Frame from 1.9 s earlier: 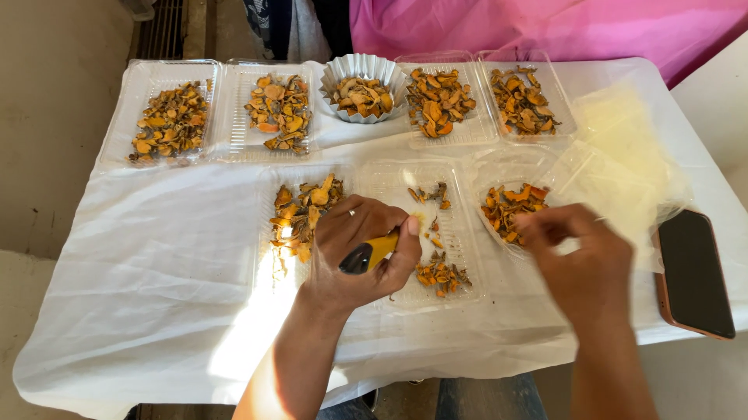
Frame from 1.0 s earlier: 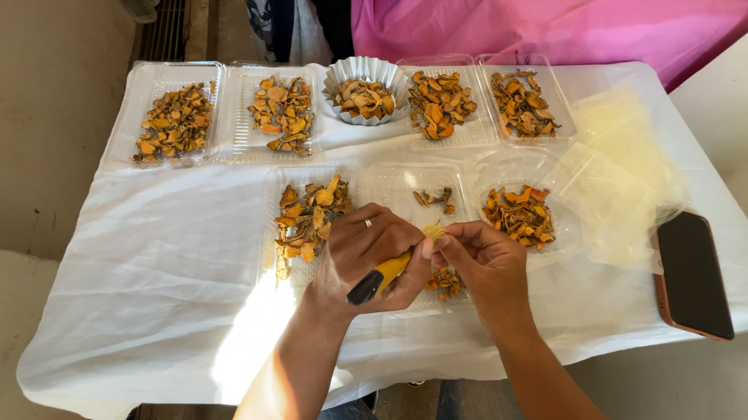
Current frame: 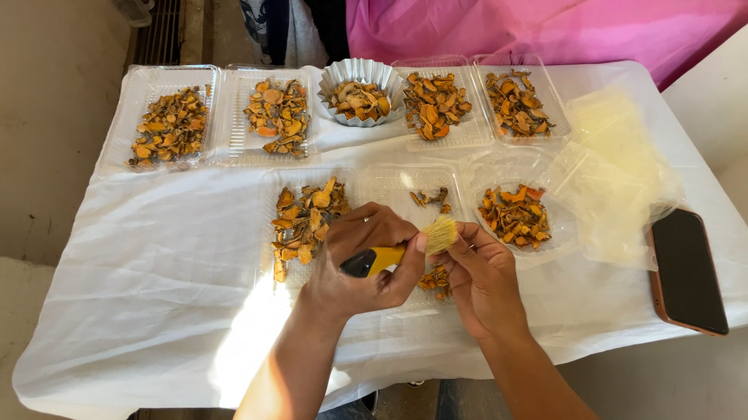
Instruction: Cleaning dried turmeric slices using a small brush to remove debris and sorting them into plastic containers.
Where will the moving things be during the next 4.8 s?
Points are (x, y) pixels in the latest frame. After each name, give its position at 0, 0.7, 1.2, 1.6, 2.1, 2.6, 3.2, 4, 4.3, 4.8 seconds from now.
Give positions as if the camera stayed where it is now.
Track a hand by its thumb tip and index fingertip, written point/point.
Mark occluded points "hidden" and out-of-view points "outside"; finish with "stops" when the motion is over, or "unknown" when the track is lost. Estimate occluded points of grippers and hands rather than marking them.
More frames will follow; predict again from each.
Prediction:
small brush with yellow and black handle: (389, 254) (397, 245) (396, 246) (390, 258) (396, 268) (404, 252) (402, 249) (390, 252) (385, 266) (408, 260)
dried turmeric slice: hidden hidden hidden (435, 242) (444, 241) (445, 235) (534, 203) hidden hidden hidden
left hand: (418, 234)/(414, 251) (419, 220)/(409, 234) (416, 220)/(406, 232) (415, 228)/(417, 239) (430, 248)/(429, 253) (422, 234)/(418, 249) (422, 226)/(411, 238) (411, 223)/(402, 235) (415, 239)/(416, 250) (427, 237)/(424, 247)
right hand: (450, 235)/(445, 231) (551, 209)/(565, 215) (438, 279)/(420, 261) (432, 254)/(433, 252) (441, 248)/(442, 242) (451, 244)/(449, 236) (538, 214)/(542, 205) (435, 278)/(432, 277) (432, 264)/(437, 266) (448, 248)/(448, 254)

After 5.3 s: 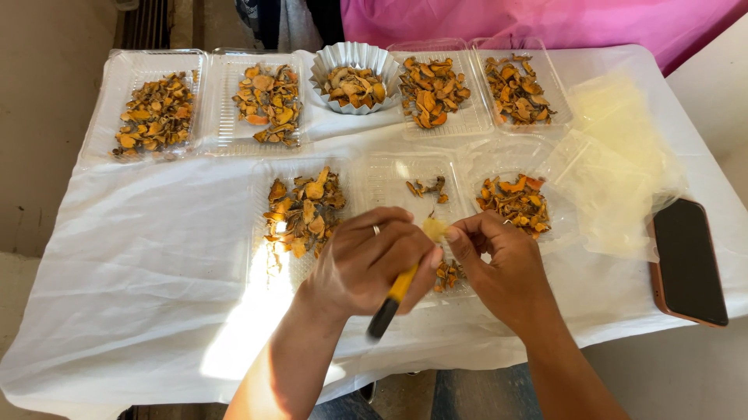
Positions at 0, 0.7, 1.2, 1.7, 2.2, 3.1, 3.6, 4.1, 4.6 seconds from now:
small brush with yellow and black handle: (406, 278) (394, 258) (396, 262) (401, 262) (384, 270) (395, 255) (376, 273) (383, 269) (374, 273)
dried turmeric slice: hidden hidden hidden hidden (435, 236) (465, 233) (448, 236) (439, 251) (441, 243)
left hand: (435, 248)/(430, 254) (417, 220)/(407, 235) (422, 226)/(410, 234) (424, 225)/(413, 236) (417, 233)/(418, 235) (418, 229)/(416, 241) (419, 247)/(416, 249) (429, 242)/(422, 248) (428, 245)/(419, 241)
right hand: (452, 231)/(450, 242) (540, 209)/(544, 218) (455, 270)/(465, 272) (450, 265)/(457, 262) (446, 247)/(440, 241) (472, 239)/(471, 237) (456, 248)/(453, 225) (445, 253)/(458, 209) (448, 247)/(462, 203)

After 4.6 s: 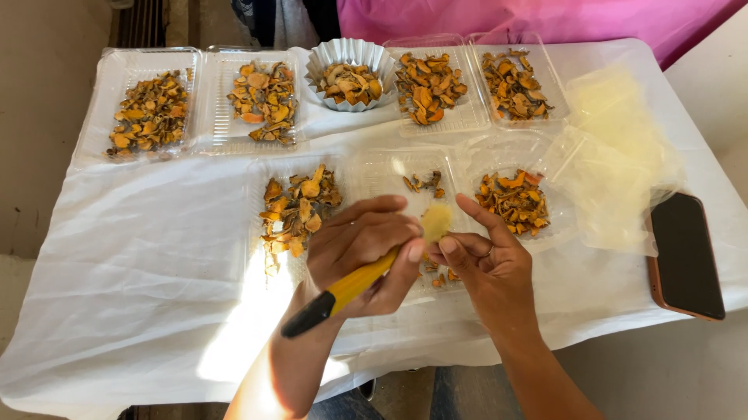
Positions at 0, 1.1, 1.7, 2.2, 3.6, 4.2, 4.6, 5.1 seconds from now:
small brush with yellow and black handle: (372, 272) (380, 266) (396, 262) (377, 261) (377, 253) (383, 256) (380, 264) (375, 256)
left hand: (425, 243)/(417, 239) (416, 224)/(411, 221) (429, 236)/(424, 242) (425, 238)/(421, 243) (411, 213)/(400, 219) (414, 219)/(410, 218) (420, 234)/(413, 233) (415, 231)/(411, 241)
right hand: (446, 244)/(460, 200) (427, 252)/(431, 250) (456, 229)/(459, 224) (453, 223)/(467, 184) (534, 192)/(565, 169) (423, 254)/(424, 250) (429, 240)/(435, 237) (438, 232)/(439, 231)

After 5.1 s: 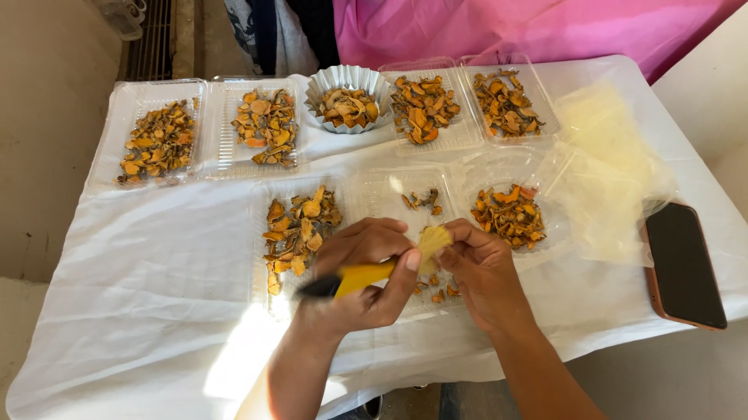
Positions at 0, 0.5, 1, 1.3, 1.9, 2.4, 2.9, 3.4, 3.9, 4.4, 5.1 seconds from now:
small brush with yellow and black handle: (374, 273) (356, 266) (381, 266) (377, 275) (385, 283) (374, 290) (358, 302) (368, 280) (373, 280) (386, 264) (374, 267)
dried turmeric slice: hidden (442, 242) (527, 207) hidden hidden hidden hidden hidden hidden hidden hidden
left hand: (412, 248)/(408, 258) (399, 240)/(395, 247) (412, 240)/(397, 255) (408, 238)/(396, 249) (412, 246)/(409, 254) (412, 259)/(408, 262) (403, 264)/(400, 263) (403, 248)/(391, 255) (410, 246)/(398, 251) (413, 239)/(409, 244) (403, 234)/(394, 245)
right hand: (437, 247)/(437, 246) (451, 246)/(447, 246) (535, 214)/(540, 209) (447, 256)/(444, 252) (427, 259)/(430, 246) (426, 245)/(424, 240) (441, 244)/(439, 247) (434, 251)/(441, 250) (433, 254)/(445, 237) (443, 252)/(456, 234) (502, 239)/(513, 226)

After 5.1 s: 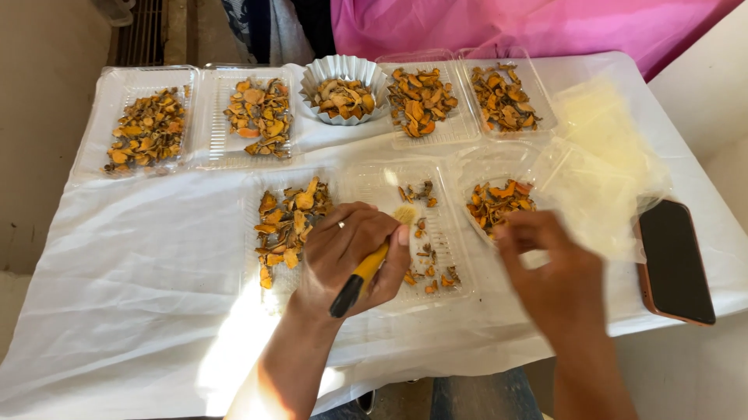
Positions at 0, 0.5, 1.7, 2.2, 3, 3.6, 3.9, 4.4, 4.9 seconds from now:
small brush with yellow and black handle: (373, 261) (374, 263) (355, 288) (386, 273) (381, 264) (370, 266) (361, 281) (375, 287) (372, 278)
dried turmeric slice: hidden hidden hidden hidden hidden hidden (420, 247) (429, 236) (438, 225)
left hand: (403, 228)/(394, 240) (400, 229)/(400, 233) (402, 256)/(397, 255) (416, 254)/(407, 270) (409, 237)/(399, 248) (399, 230)/(396, 236) (398, 242)/(397, 243) (420, 255)/(412, 257) (410, 247)/(403, 254)
right hand: (501, 234)/(512, 222) (411, 257)/(411, 243) (446, 234)/(439, 229) (445, 234)/(436, 227) (538, 206)/(539, 209) (409, 272)/(414, 270) (428, 249)/(421, 247) (440, 235)/(431, 228) (446, 237)/(439, 226)

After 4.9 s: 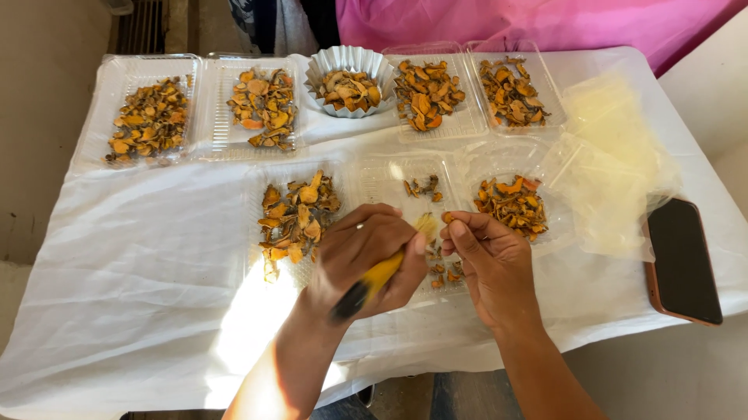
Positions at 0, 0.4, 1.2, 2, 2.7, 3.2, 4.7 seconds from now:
small brush with yellow and black handle: (386, 268) (379, 264) (376, 271) (365, 276) (401, 271) (387, 266) (346, 280)
dried turmeric slice: (448, 217) (523, 198) hidden hidden hidden hidden hidden
dried turmeric slice: hidden hidden hidden (428, 235) (458, 224) (492, 211) hidden
dried turmeric slice: hidden hidden (430, 183) (430, 183) (430, 183) (430, 183) (427, 206)
left hand: (424, 237)/(417, 244) (413, 225)/(404, 233) (414, 226)/(402, 230) (406, 233)/(402, 231) (431, 244)/(423, 251) (417, 230)/(412, 238) (386, 232)/(384, 229)
right hand: (456, 229)/(449, 218) (524, 208)/(527, 199) (456, 259)/(459, 258) (434, 240)/(432, 241) (462, 227)/(456, 223) (504, 212)/(499, 210) (446, 205)/(436, 207)

